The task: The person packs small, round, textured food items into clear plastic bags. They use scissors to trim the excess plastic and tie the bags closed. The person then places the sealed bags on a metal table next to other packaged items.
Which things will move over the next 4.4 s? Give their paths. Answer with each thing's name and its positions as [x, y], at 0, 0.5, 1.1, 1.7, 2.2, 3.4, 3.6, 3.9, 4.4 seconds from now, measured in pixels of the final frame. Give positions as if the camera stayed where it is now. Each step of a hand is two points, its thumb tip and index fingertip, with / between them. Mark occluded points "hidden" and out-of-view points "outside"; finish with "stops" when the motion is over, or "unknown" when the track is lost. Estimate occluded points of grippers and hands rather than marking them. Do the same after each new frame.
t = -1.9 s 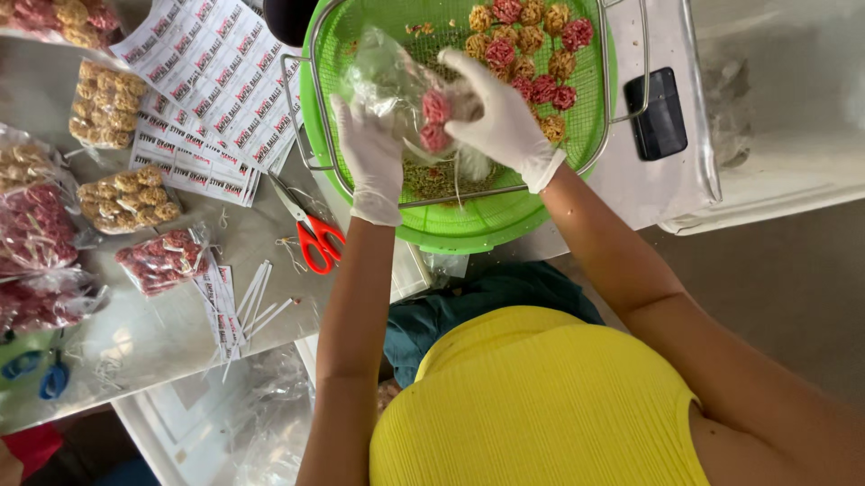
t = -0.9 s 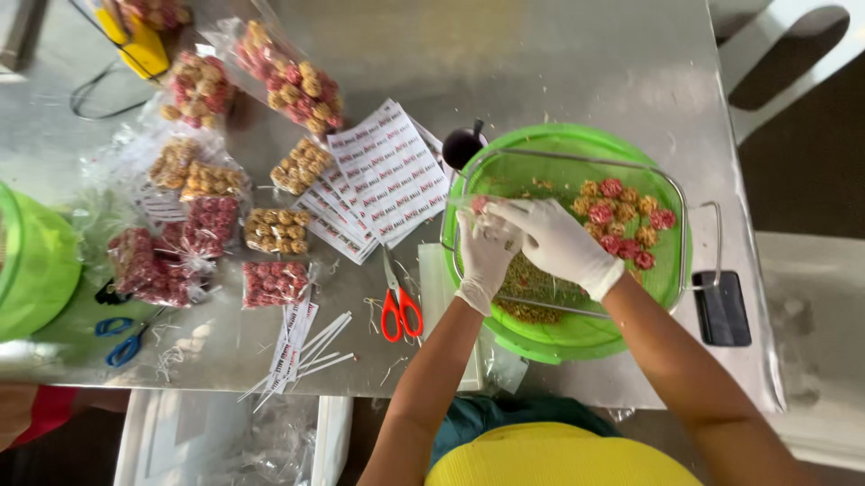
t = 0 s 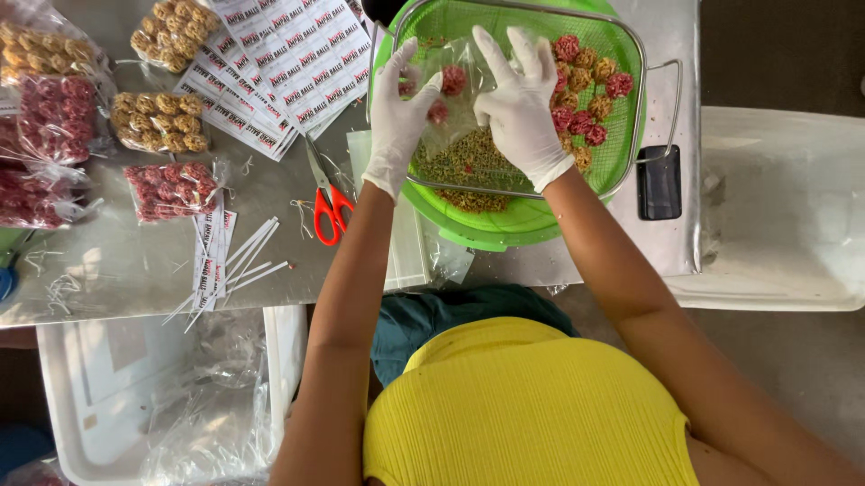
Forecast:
clear plastic bag: [449, 89] [451, 98] [448, 70] [440, 101] [448, 88] [452, 105] [457, 98] [451, 104] [499, 73]
pink puffed rice ball: [453, 80] [446, 96] [448, 74] [438, 93] [441, 106] [413, 111] [429, 105] [426, 122] hidden
pink puffed rice ball: [437, 111] [434, 118] [442, 95] [429, 116] [420, 113] [464, 141] [470, 145] stops
left hand: [439, 80]/[412, 39] [416, 78]/[415, 59] [416, 76]/[463, 91] [440, 112]/[451, 119] [435, 110]/[433, 118] [448, 129]/[396, 110] [408, 116]/[410, 111] [380, 126]/[400, 114] [410, 127]/[398, 117]
right hand: [485, 111]/[494, 127] [499, 80]/[507, 38] [476, 76]/[490, 22] [457, 108]/[459, 56] [491, 93]/[511, 31] [483, 116]/[497, 71] [498, 114]/[514, 70] [513, 126]/[517, 73] [559, 95]/[572, 58]

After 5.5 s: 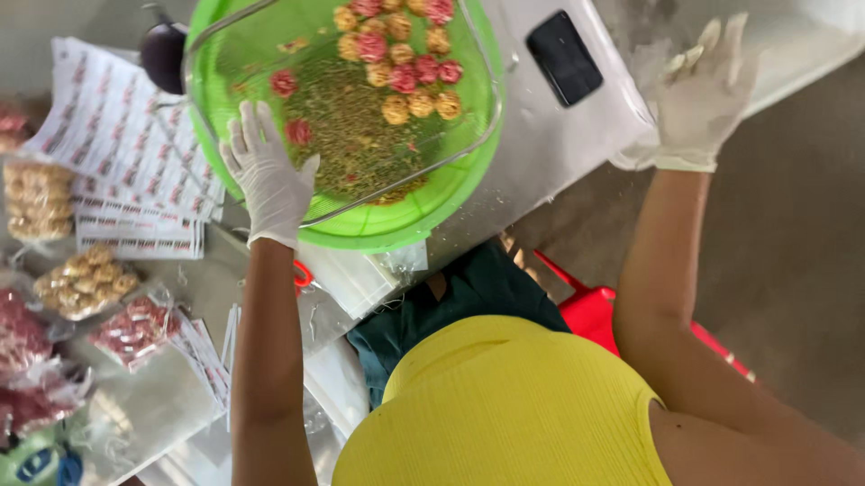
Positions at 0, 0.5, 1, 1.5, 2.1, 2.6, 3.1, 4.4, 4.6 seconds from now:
red-handled scissors: [299, 274] [299, 274] [286, 262] [271, 259] [278, 289] [249, 275] [205, 257] [190, 248] [187, 243]
tied bag of pink balls: [135, 331] [135, 331] [151, 316] [156, 309] [200, 253] [204, 257] [190, 261] stops
pink puffed rice ball: [299, 132] [293, 92] [280, 196] stops
left hand: [323, 161]/[261, 97] [191, 242]/[166, 232] [168, 301]/[130, 276] [173, 313]/[157, 299] [190, 232]/[194, 239] [193, 236]/[193, 243] [181, 237]/[185, 243] [197, 234]/[192, 242] [200, 234]/[198, 244]
right hand: [709, 47]/[692, 19] [295, 114]/[281, 64] [276, 282]/[271, 240] [272, 275]/[267, 223] [263, 286]/[262, 302] [234, 297]/[243, 262] [198, 279]/[203, 235] [188, 267]/[193, 224] [183, 256]/[188, 218]

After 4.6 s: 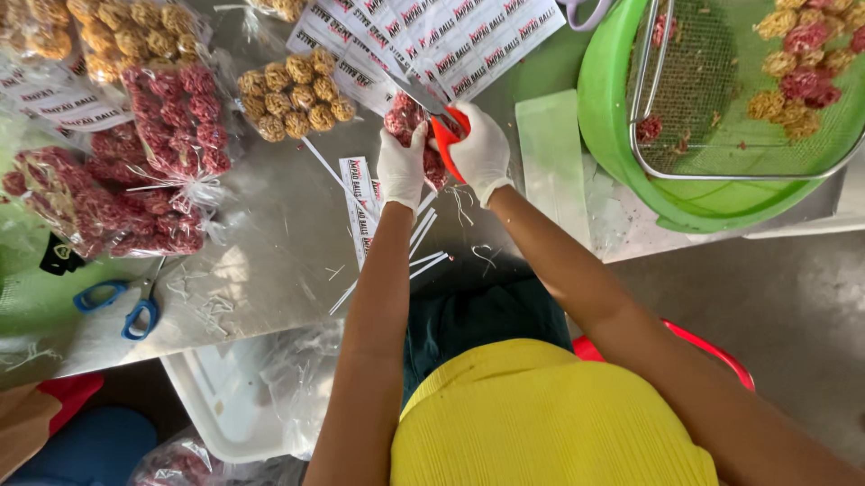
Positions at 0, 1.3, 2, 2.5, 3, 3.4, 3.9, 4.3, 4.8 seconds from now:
red-handled scissors: [441, 119] [488, 75] [490, 89] stops
tied bag of pink balls: [415, 135] [423, 109] [484, 101] outside [767, 18] [683, 31] [631, 37] [636, 38] outside
left hand: [429, 113]/[399, 119] [417, 105]/[393, 89] [504, 97]/[495, 44] outside [743, 63]/[733, 63] [684, 36]/outside [627, 33]/[599, 7] [645, 38]/[612, 7] [663, 12]/outside
right hand: [417, 131]/[446, 89] [455, 108]/[471, 120] [486, 34]/[490, 30] outside unknown

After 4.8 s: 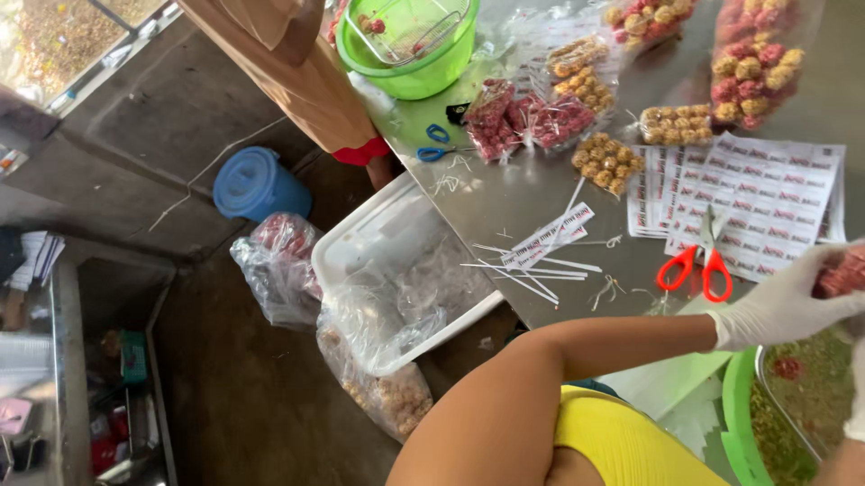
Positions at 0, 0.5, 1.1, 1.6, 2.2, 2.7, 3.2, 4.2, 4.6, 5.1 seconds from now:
tied bag of pink balls: [842, 274] outside [759, 257] [746, 268] [831, 330] [829, 332] [818, 281] [797, 303] [809, 308] [827, 333]
pink puffed rice ball: hidden hidden outside [799, 363] [799, 363] [799, 363] [799, 363] hidden hidden hidden
left hand: outside/[855, 264] outside/[859, 298] [735, 231]/[767, 239] [729, 249]/[748, 250] [858, 312]/[864, 311] [845, 319]/[861, 306] [823, 245]/[837, 249] [813, 269]/[838, 280] [813, 273]/[842, 293] [859, 311]/outside
right hand: [837, 313]/[847, 314] [845, 350]/outside outside [847, 353]/[848, 351] [852, 339]/outside [850, 353]/outside outside [798, 338]/[840, 331] [857, 325]/outside [849, 333]/outside

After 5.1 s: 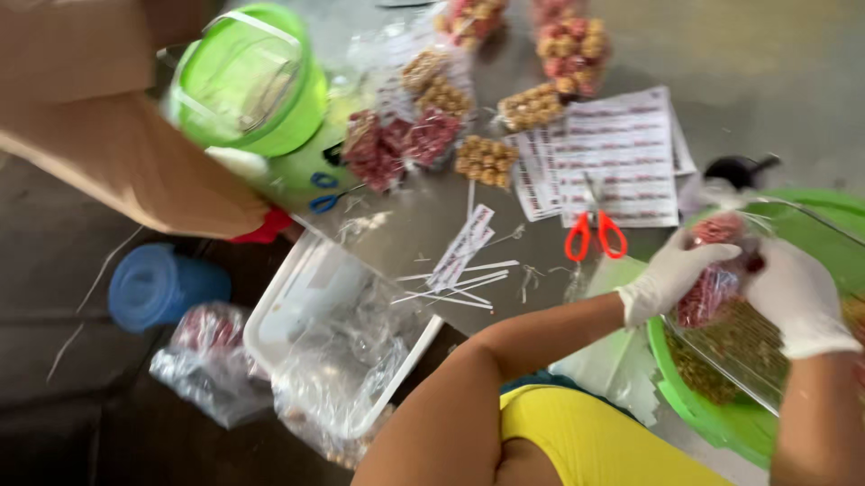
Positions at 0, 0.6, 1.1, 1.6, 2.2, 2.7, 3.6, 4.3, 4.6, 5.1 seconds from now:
tied bag of pink balls: [714, 267] [620, 249] [618, 254] [618, 264] [617, 268] [624, 263] [634, 276] [630, 258] [623, 258] [657, 289]
left hand: [729, 243]/[734, 227] [613, 219]/[636, 219] [614, 221]/[640, 227] [614, 231]/[635, 240] [613, 234]/[635, 240] [620, 229]/[642, 233] [640, 246]/[653, 243] [639, 233]/[645, 233] [625, 234]/[636, 236] [649, 277]/[662, 266]
right hand: [730, 261]/[736, 234] [758, 327]/[773, 313] [664, 340]/[660, 321] [714, 317]/[719, 315] [761, 278]/[786, 277] [680, 280]/[710, 258] [650, 312]/[642, 294] [719, 278]/[736, 266] [695, 273]/[731, 263] [670, 286]/[710, 248]

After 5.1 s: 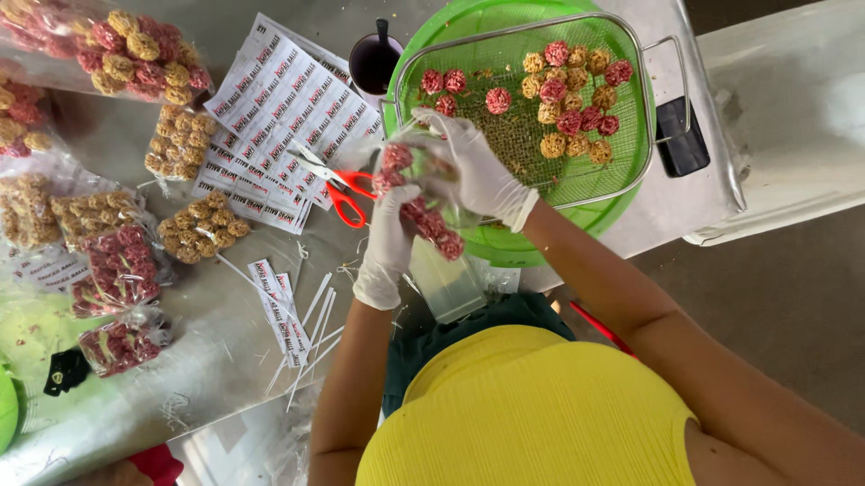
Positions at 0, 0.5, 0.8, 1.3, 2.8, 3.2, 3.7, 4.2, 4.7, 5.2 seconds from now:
tied bag of pink balls: [419, 196] [419, 220] [411, 212] [372, 222] [362, 219] [356, 228] [373, 217] [398, 234] [401, 222] [398, 207]
left hand: [405, 192]/[406, 170] [415, 209]/[427, 199] [398, 180]/[387, 170] [349, 185]/[361, 179] [326, 175]/[351, 182] [321, 186]/[341, 183] [332, 176]/[361, 171] [350, 205]/[383, 185] [359, 204]/[391, 189] [370, 208]/[372, 178]
right hand: [422, 187]/[411, 132] [415, 209]/[405, 171] [412, 199]/[406, 156] [439, 201]/[432, 166] [476, 142]/[468, 134] [492, 172]/[492, 161] [437, 178]/[434, 170] [389, 249]/[371, 194] [394, 230]/[366, 196] [408, 186]/[414, 155]

